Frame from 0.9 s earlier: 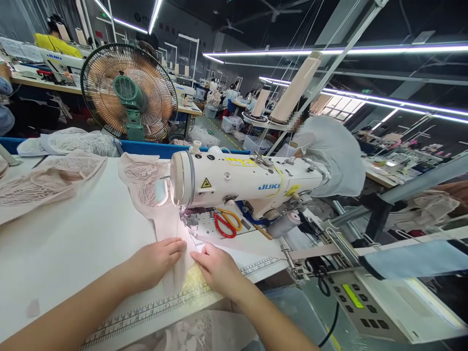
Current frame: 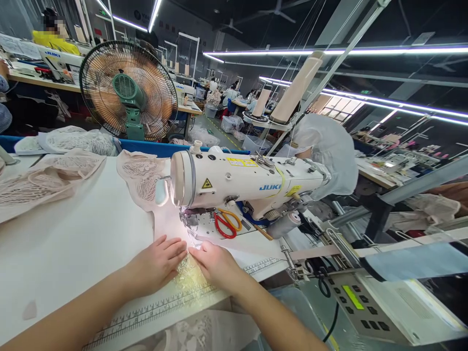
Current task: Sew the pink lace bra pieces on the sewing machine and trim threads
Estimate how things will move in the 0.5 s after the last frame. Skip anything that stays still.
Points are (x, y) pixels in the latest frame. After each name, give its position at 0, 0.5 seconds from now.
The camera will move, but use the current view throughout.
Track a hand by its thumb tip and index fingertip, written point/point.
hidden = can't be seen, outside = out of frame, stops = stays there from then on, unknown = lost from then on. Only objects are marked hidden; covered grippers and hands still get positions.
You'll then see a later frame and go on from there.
left hand: (175, 268)/(188, 256) (171, 250)/(182, 242)
right hand: (198, 261)/(188, 251) (193, 250)/(185, 238)

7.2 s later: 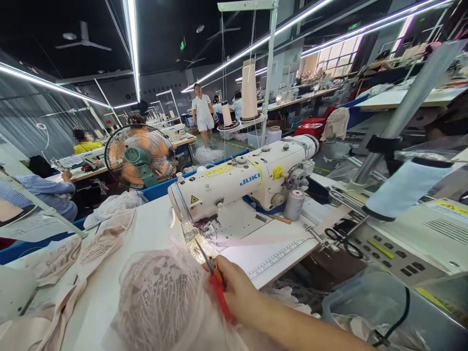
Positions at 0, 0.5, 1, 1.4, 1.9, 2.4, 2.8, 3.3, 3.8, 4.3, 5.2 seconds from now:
pink lace bra piece: hidden (170, 312) (200, 348) outside (216, 336) (232, 334) (238, 327) (239, 324) (237, 325) (239, 326) (239, 322)
red and orange scissors: (216, 276) (216, 281) (203, 308) (235, 306) (242, 271) (236, 275) (249, 267) (244, 268) (256, 277) (257, 285) (257, 284)
right hand: (206, 290)/(218, 282) (209, 302)/(218, 290) (216, 325)/(217, 305) (241, 336)/(250, 313) (249, 284)/(253, 276) (246, 287)/(251, 275) (246, 290)/(257, 272) (244, 284)/(249, 273) (256, 304)/(258, 278) (258, 315)/(263, 287) (256, 307)/(260, 289)

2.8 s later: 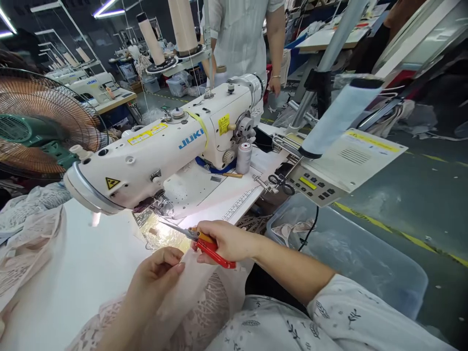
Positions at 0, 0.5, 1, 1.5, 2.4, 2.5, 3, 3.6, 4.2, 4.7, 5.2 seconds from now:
pink lace bra piece: (190, 307) (190, 305) (189, 306) (192, 303) (192, 301) (191, 301) (191, 297) (191, 296) (197, 297) (192, 312) (177, 320)
red and orange scissors: (199, 241) (194, 244) (208, 246) (212, 250) (211, 249) (210, 250) (211, 252) (209, 250) (209, 237) (193, 247) (235, 225)
left hand: (185, 263)/(177, 272) (186, 259)/(179, 267) (183, 256)/(180, 264) (181, 253)/(177, 263) (181, 249)/(175, 256) (181, 249)/(175, 256) (182, 247)/(176, 259) (178, 246)/(172, 259) (179, 257)/(177, 265) (182, 266)/(184, 271) (132, 306)/(139, 306)
right hand: (197, 265)/(206, 244) (195, 259)/(199, 247) (210, 271)/(210, 246) (213, 277)/(216, 250) (211, 272)/(215, 252) (214, 271)/(216, 255) (221, 260)/(222, 259) (213, 269)/(217, 256) (196, 269)/(202, 242) (196, 267)/(192, 251) (219, 239)/(225, 231)

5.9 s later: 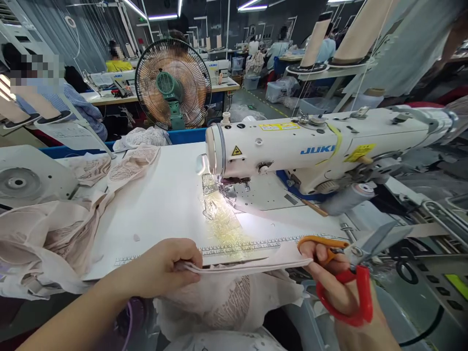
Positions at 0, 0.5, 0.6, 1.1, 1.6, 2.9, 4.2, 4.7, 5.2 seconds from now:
pink lace bra piece: (227, 297) (225, 290) (225, 289) (225, 284) (230, 287) (196, 280) (233, 234) (232, 285) (222, 281)
red and orange scissors: (350, 261) (338, 259) (339, 259) (347, 260) (308, 253) (252, 259) (236, 205) (248, 221) (259, 252)
left hand: (194, 274)/(196, 274) (202, 261)/(204, 261) (203, 259)/(203, 261) (202, 251)/(200, 253) (207, 257)/(208, 261) (184, 235)/(176, 206) unknown
right hand: (302, 259)/(317, 264) (300, 255)/(311, 263) (300, 256)/(312, 263) (305, 256)/(319, 263) (277, 243)/(282, 239) (242, 268)/(251, 266) (213, 235)/(234, 221) (224, 241)/(241, 229) (258, 274)/(267, 263)

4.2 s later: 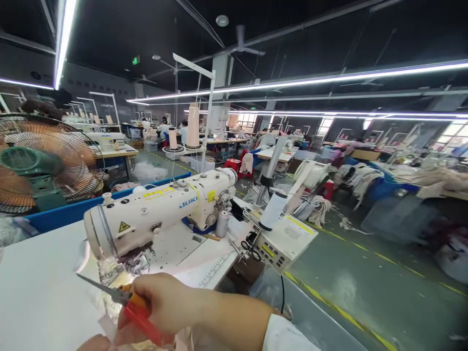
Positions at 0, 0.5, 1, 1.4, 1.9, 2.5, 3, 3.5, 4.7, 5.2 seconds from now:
pink lace bra piece: (132, 339) outside outside outside outside outside outside outside outside outside
red and orange scissors: (128, 297) (147, 304) (175, 332) (172, 348) outside (172, 330) (180, 289) (186, 248) stops
right hand: outside/(132, 319) outside/(140, 324) outside/(184, 342) outside outside outside/(183, 342) (173, 309)/(190, 292) (187, 253)/(192, 249) (109, 336)/(118, 340) (105, 345)/(116, 331)

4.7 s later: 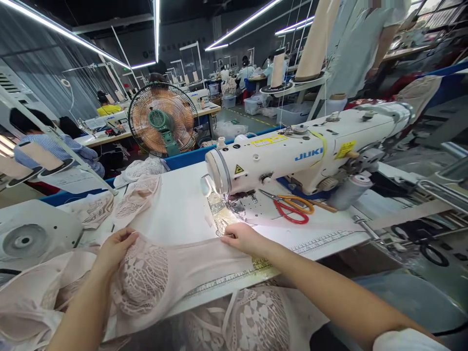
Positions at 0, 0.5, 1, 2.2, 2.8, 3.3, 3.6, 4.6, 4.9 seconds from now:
pink lace bra piece: (172, 278) (175, 264) (192, 264) (182, 248) (180, 241) (184, 239) (183, 237) (182, 230) (175, 233)
left hand: (142, 230)/(137, 235) (216, 237)/(217, 239) (215, 235)/(213, 238) (230, 224)/(230, 215) (230, 218)/(229, 212) (225, 236)/(233, 226) (222, 232)/(230, 227) (216, 216)/(221, 214) (207, 226)/(211, 220)
right hand: (223, 238)/(229, 244) (221, 242)/(226, 238) (237, 236)/(228, 237) (247, 264)/(242, 250) (241, 261)/(237, 245) (233, 252)/(230, 238) (238, 248)/(236, 245) (238, 252)/(233, 240) (237, 256)/(237, 247)

